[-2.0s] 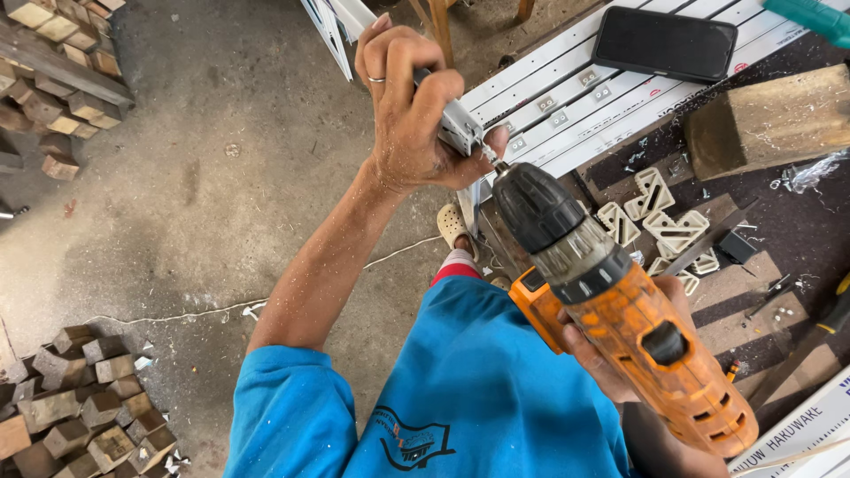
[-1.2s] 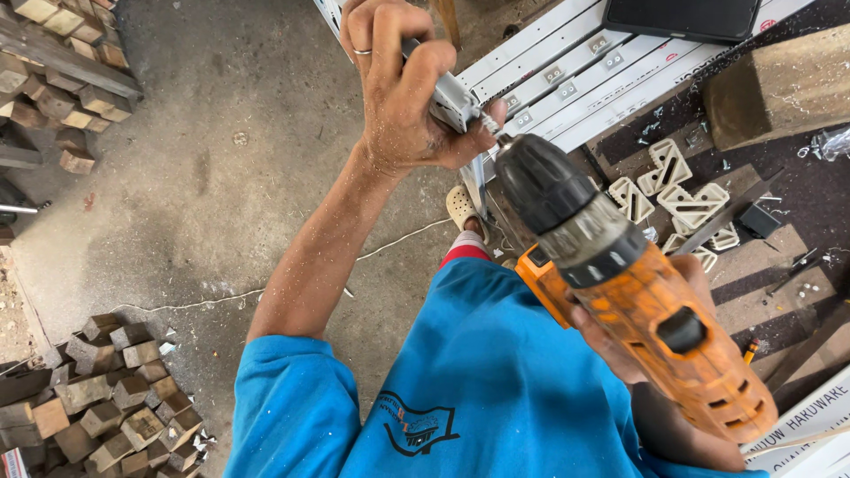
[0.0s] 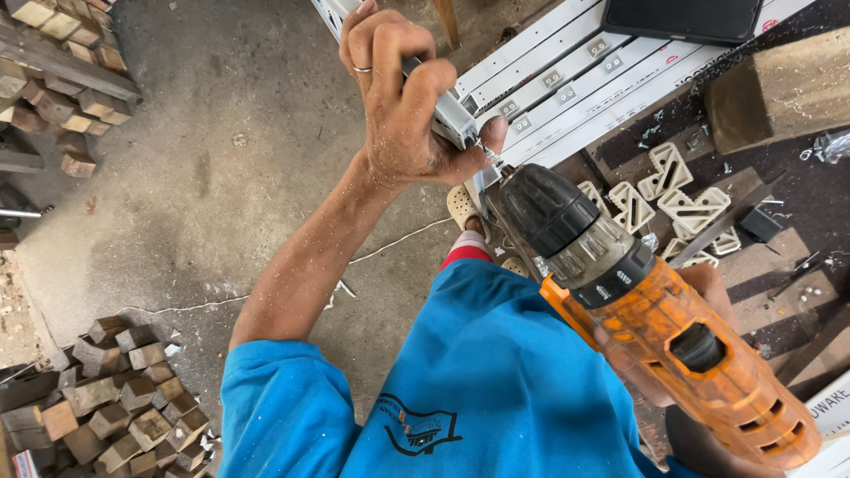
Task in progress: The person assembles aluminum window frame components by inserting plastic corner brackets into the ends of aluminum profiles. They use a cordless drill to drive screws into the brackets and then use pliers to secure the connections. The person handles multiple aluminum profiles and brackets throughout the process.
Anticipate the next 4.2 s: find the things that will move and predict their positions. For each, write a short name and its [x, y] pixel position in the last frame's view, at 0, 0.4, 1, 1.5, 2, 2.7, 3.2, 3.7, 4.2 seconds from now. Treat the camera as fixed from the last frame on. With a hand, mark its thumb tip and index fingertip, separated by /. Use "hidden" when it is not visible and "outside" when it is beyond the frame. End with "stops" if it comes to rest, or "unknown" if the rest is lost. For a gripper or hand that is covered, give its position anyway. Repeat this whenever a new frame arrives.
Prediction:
orange cordless drill: [641, 312] [641, 313] [635, 320] [623, 322] [609, 319] [623, 300] [627, 297] [642, 283] [645, 276]
left hand: [500, 119]/[455, 89] [507, 117]/[462, 84] [501, 113]/[457, 90] [503, 115]/[459, 94] [498, 114]/[458, 92] [498, 109]/[452, 84] [490, 106]/[443, 81] [487, 104]/[441, 74] [488, 117]/[448, 74]
right hand: [601, 327]/[646, 288] [590, 322]/[631, 287] [600, 316]/[638, 285] [622, 327]/[653, 293] [610, 330]/[635, 285] [598, 307]/[618, 266] [598, 308]/[612, 277] [605, 307]/[612, 283] [596, 311]/[590, 282]

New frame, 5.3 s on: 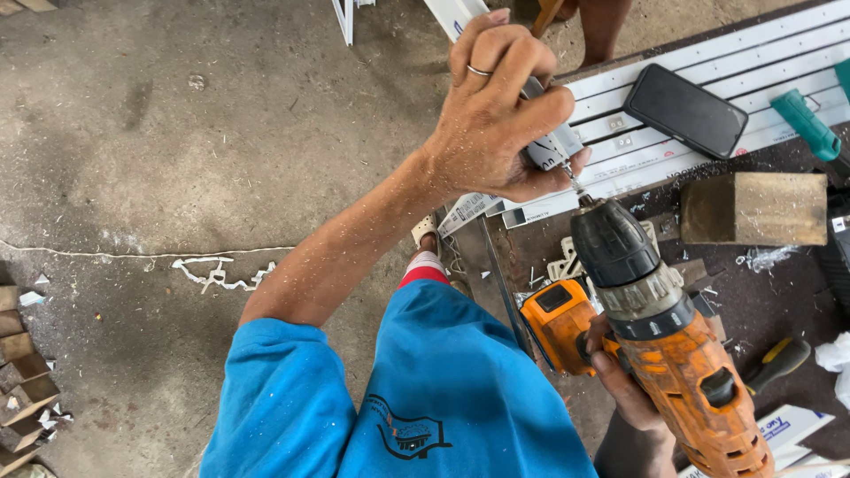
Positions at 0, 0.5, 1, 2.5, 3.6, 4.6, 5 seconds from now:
orange cordless drill: [660, 343] [659, 353] [663, 351] [635, 355] [645, 348] [638, 337] [625, 338]
left hand: [566, 145]/[562, 117] [573, 155]/[561, 120] [572, 155]/[557, 125] [572, 152]/[556, 125] [578, 153]/[554, 126] [582, 160]/[555, 130] [589, 163]/[558, 131]
right hand: [600, 348]/[624, 308] [600, 358]/[623, 336] [595, 357]/[606, 336] [591, 360]/[600, 368] [591, 353]/[597, 364] [588, 357]/[606, 335] [585, 363]/[594, 346]

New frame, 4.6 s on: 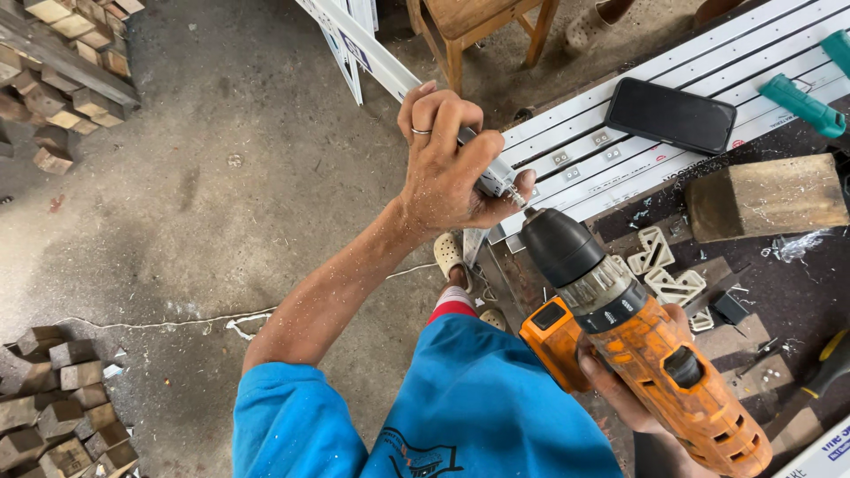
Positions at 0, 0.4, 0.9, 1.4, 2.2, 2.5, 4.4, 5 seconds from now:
orange cordless drill: [628, 332] [622, 335] [627, 394] [840, 403] outside outside stops
white L-shaped aluminum frame: [481, 162] [483, 162] [467, 162] [427, 149] [409, 180] [399, 188] hidden hidden
left hand: [529, 174]/[498, 154] [536, 176]/[500, 154] [518, 173]/[483, 160] [494, 182]/[454, 170] [460, 203]/[423, 173] [439, 215]/[413, 176] unknown
right hand: [586, 359]/[597, 334] [589, 366]/[590, 348] [615, 398]/[649, 369] [750, 421]/[835, 391] [827, 309]/outside outside outside outside

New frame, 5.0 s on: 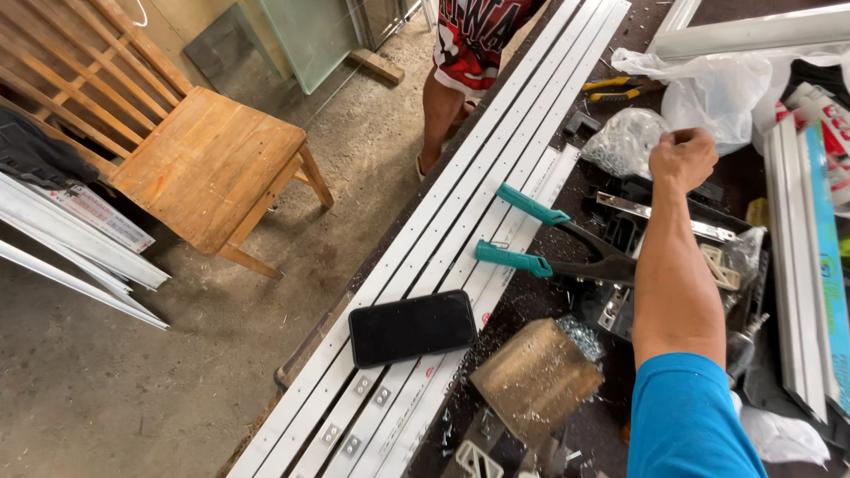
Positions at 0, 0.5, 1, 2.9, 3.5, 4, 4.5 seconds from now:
rivet pliers with teal handles: [574, 252] [574, 252] [574, 252] outside outside outside outside
small silver rivet: [668, 137] [566, 387] outside outside outside outside outside
right hand: [667, 135]/[672, 137] [562, 398]/[560, 394] outside [790, 443]/[785, 405] outside outside outside

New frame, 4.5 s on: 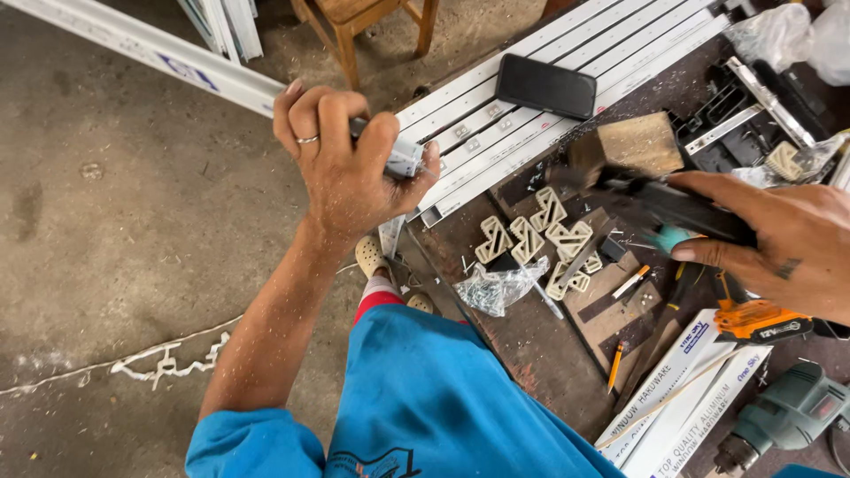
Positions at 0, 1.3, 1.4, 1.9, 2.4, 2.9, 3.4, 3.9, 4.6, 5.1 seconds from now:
white L-shaped aluminum frame: [312, 113] [308, 124] [308, 126] [310, 126] [309, 128] [311, 134] [305, 130] [309, 132] stops
rivet pliers with teal handles: [671, 210] [486, 248] [488, 246] [498, 225] [469, 266] [455, 263] [464, 265] stops
left hand: [427, 140]/[390, 140] [437, 156]/[398, 147] [434, 160]/[394, 147] [437, 167]/[396, 152] [436, 152]/[397, 148] [442, 164]/[403, 155] [439, 156]/[402, 150] [445, 155]/[410, 151] stops
right hand: [673, 258]/[671, 185] [483, 273]/[499, 241] [488, 278]/[494, 248] [499, 253]/[511, 216] [486, 287]/[461, 276] [487, 297]/[419, 266] [496, 364]/[388, 332] [432, 391]/[398, 339] [506, 348]/[399, 325] [468, 374]/[429, 330]

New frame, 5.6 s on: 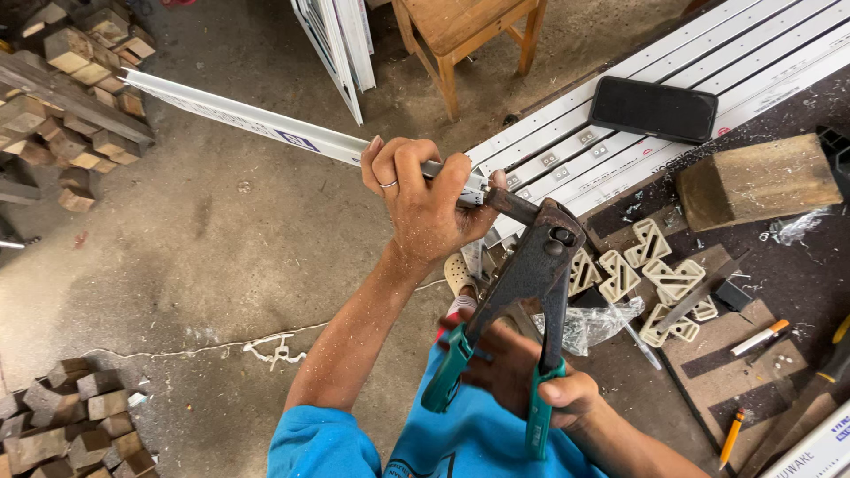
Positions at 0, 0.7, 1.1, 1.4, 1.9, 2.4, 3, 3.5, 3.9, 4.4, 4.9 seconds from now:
rivet pliers with teal handles: [529, 289] [530, 284] [538, 284] [526, 293] [527, 293] [530, 297] [524, 303] [545, 295] [530, 297] [537, 306] [534, 285]
left hand: [501, 176]/[466, 173] [502, 174]/[471, 173] [505, 179]/[472, 178] [505, 180]/[471, 175] [509, 179]/[474, 180] [508, 183]/[474, 181] [511, 187]/[474, 180] [512, 188]/[479, 185] [510, 189]/[475, 182] [517, 189]/[481, 186] [502, 181]/[470, 178]
right hand: [548, 394]/[464, 321] [578, 378]/[513, 314] [551, 409]/[532, 325] [544, 396]/[445, 354] [507, 406]/[463, 368] [542, 396]/[492, 340] [473, 399]/[456, 354] [576, 424]/[546, 414] [549, 408]/[471, 330] [485, 409]/[460, 363] [567, 409]/[536, 404]

